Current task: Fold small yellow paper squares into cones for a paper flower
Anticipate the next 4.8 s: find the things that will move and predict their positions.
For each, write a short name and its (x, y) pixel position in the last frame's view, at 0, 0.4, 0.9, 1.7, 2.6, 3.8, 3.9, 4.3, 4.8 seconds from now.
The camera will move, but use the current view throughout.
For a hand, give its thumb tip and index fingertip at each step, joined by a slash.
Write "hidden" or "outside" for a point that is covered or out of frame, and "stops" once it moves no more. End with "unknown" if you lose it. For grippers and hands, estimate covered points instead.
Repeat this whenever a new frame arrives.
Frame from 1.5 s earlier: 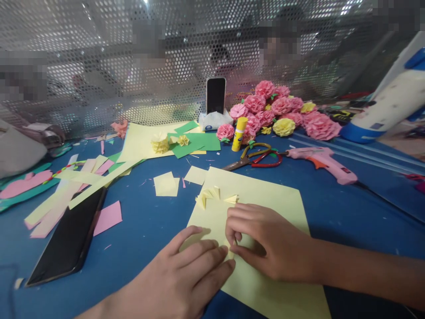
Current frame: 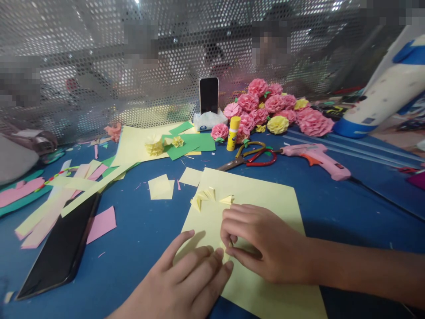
folded yellow paper cone: (226, 257) (226, 256) (224, 247) (216, 219) stops
long pale yellow paper strip: (98, 188) (98, 188) (98, 188) (98, 188) (98, 188) (98, 188) (91, 183) (79, 181) (68, 182)
left hand: (219, 283)/(232, 265) (216, 286)/(228, 266) (218, 282)/(230, 268) (229, 298)/(224, 242) (194, 168)/(194, 161) unknown
right hand: (232, 247)/(233, 248) (232, 247)/(234, 250) (228, 242)/(233, 242) (242, 228)/(248, 237) (246, 249)/(255, 249) (57, 229)/(68, 217) (71, 215)/(77, 201) (64, 209)/(68, 197) (59, 210)/(64, 200)

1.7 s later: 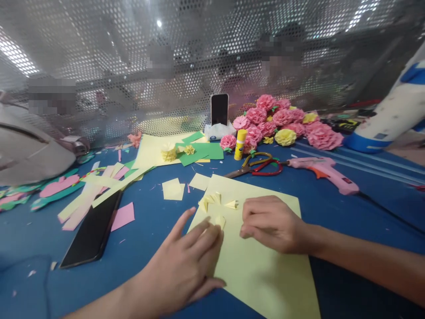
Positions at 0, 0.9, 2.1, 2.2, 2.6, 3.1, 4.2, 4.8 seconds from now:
long pale yellow paper strip: (121, 185) (121, 185) (121, 185) (116, 182) (110, 179) (108, 178) (121, 177) (121, 177)
left hand: (229, 291)/(227, 242) (203, 174)/(203, 168) unknown
right hand: (243, 229)/(249, 239) (246, 248)/(256, 251) (90, 217)/(97, 209) (100, 207)/(103, 196) (93, 202)/(96, 192) (90, 202)/(93, 195) (81, 249)/(89, 190) (78, 225)/(94, 187)

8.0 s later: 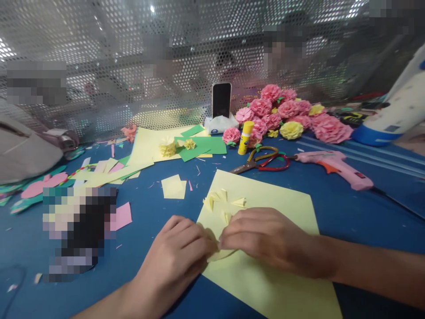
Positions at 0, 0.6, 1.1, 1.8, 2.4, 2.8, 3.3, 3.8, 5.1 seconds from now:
small yellow paper square: (220, 249) (219, 256) (222, 258) (222, 261) (222, 259) (222, 261) (216, 262) stops
left hand: (206, 246)/(217, 253) (204, 263)/(221, 259) (224, 269)/(220, 257) (217, 263)/(220, 259) (215, 265)/(219, 261) (213, 269)/(219, 262) (110, 274)/(135, 253) (55, 279)/(74, 247) (61, 194)/(79, 193)
right hand: (240, 244)/(221, 250) (248, 256)/(227, 260) (244, 255)/(228, 260) (247, 257)/(229, 262) (243, 257)/(228, 260) (243, 255)/(228, 262) (249, 255)/(227, 264) stops

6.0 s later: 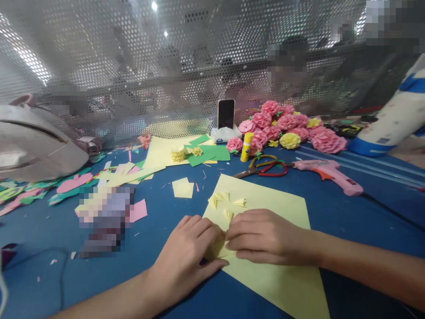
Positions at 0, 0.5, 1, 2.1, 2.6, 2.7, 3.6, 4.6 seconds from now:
left hand: (228, 262)/(223, 240) (225, 259)/(220, 252) (195, 230)/(198, 220) (102, 204)/(115, 195) (89, 204)/(106, 198) (89, 205)/(106, 203) (95, 206)/(110, 202) (98, 205)/(112, 199)

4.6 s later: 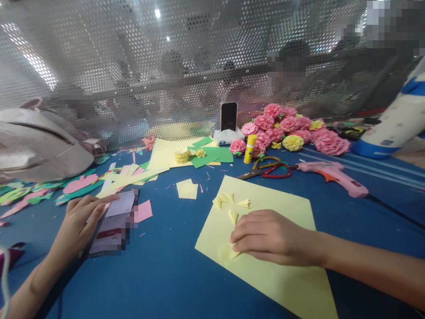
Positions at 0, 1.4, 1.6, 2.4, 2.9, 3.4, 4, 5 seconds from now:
small yellow paper square: (228, 252) (228, 251) (228, 252) (234, 251) (234, 251) (231, 254) (235, 251) (230, 241)
left hand: (105, 205)/(117, 200) (101, 215)/(125, 209) (98, 217)/(122, 206) (230, 266)/(223, 261) (232, 263)/(228, 267) (232, 275)/(229, 268) (228, 278)/(232, 263) (230, 245)/(224, 237)
right hand: (246, 250)/(236, 254) (245, 249)/(236, 252) (245, 251)/(236, 254) (246, 252)/(242, 255) (244, 251)/(242, 255) (243, 269)/(231, 250) (257, 249)/(240, 242) (237, 245)/(236, 239)

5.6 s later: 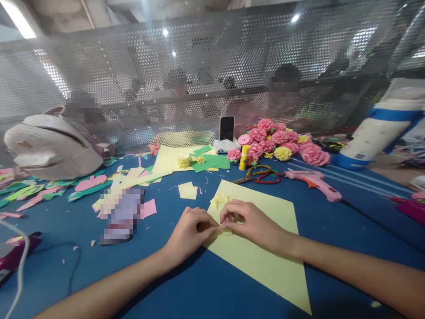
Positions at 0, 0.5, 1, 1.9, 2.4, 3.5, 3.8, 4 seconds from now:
small yellow paper square: (222, 230) (219, 222) (221, 213) (218, 219) (217, 219) (218, 224) (217, 226) (218, 230)
left hand: (220, 227)/(218, 234) (214, 218)/(216, 224) (216, 222)/(216, 213) (220, 223)/(215, 221) (214, 220)/(217, 223) (206, 224)/(223, 220) (207, 224)/(219, 222) (208, 223)/(220, 226)
right hand: (222, 226)/(224, 227) (220, 216)/(229, 225) (226, 206)/(231, 216) (219, 229)/(224, 230) (220, 220)/(226, 230) (219, 219)/(230, 231) (218, 223)/(225, 232) (217, 226)/(221, 231)

